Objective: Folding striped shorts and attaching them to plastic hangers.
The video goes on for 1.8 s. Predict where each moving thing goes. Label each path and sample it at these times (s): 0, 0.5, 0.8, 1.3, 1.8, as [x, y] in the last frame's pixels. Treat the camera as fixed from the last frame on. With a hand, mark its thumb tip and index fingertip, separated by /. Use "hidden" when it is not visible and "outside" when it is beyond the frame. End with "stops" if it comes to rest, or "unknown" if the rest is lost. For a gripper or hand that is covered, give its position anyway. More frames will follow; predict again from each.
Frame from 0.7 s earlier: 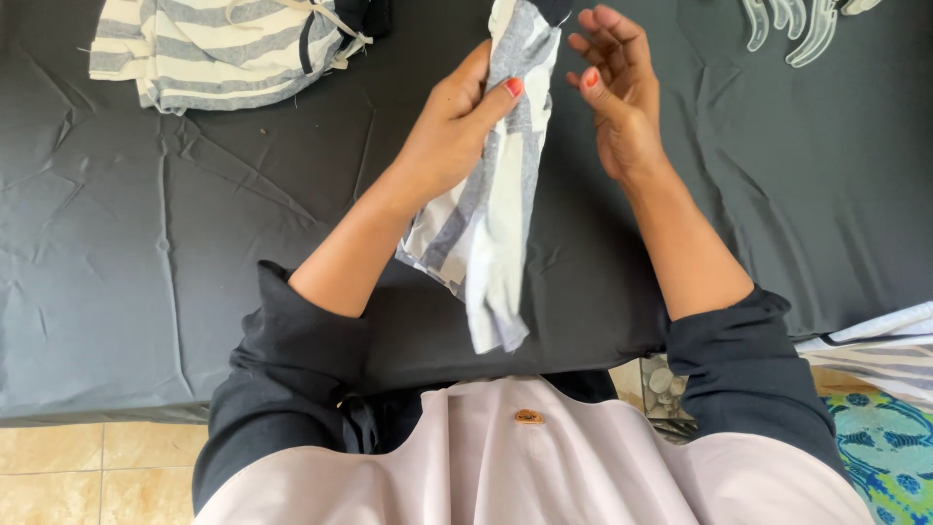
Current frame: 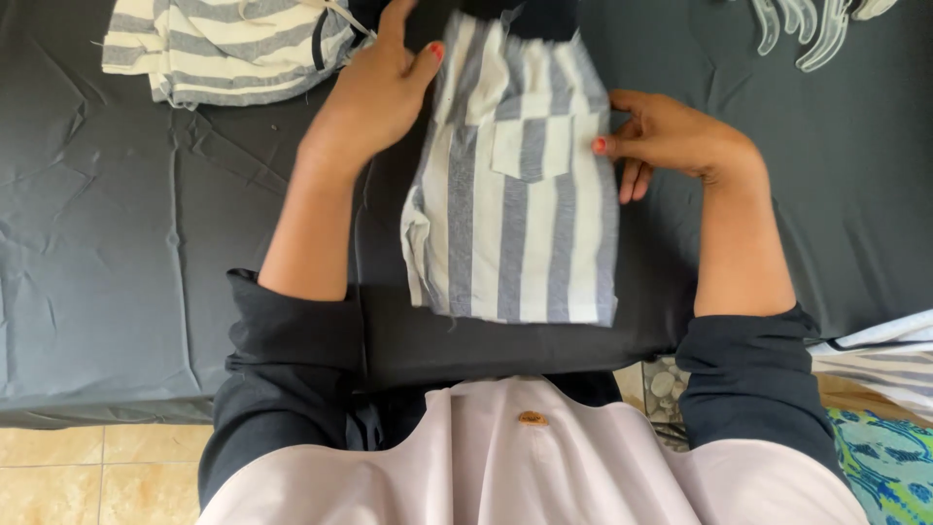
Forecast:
left hand: [441, 56]/outside [528, 179]/[515, 105] [489, 109]/[497, 111] [493, 65]/[482, 77] [448, 41]/[452, 51]
right hand: [596, 147]/[590, 131] [524, 146]/[519, 86] [521, 146]/[516, 94] [521, 148]/[514, 99] [523, 149]/[516, 102]

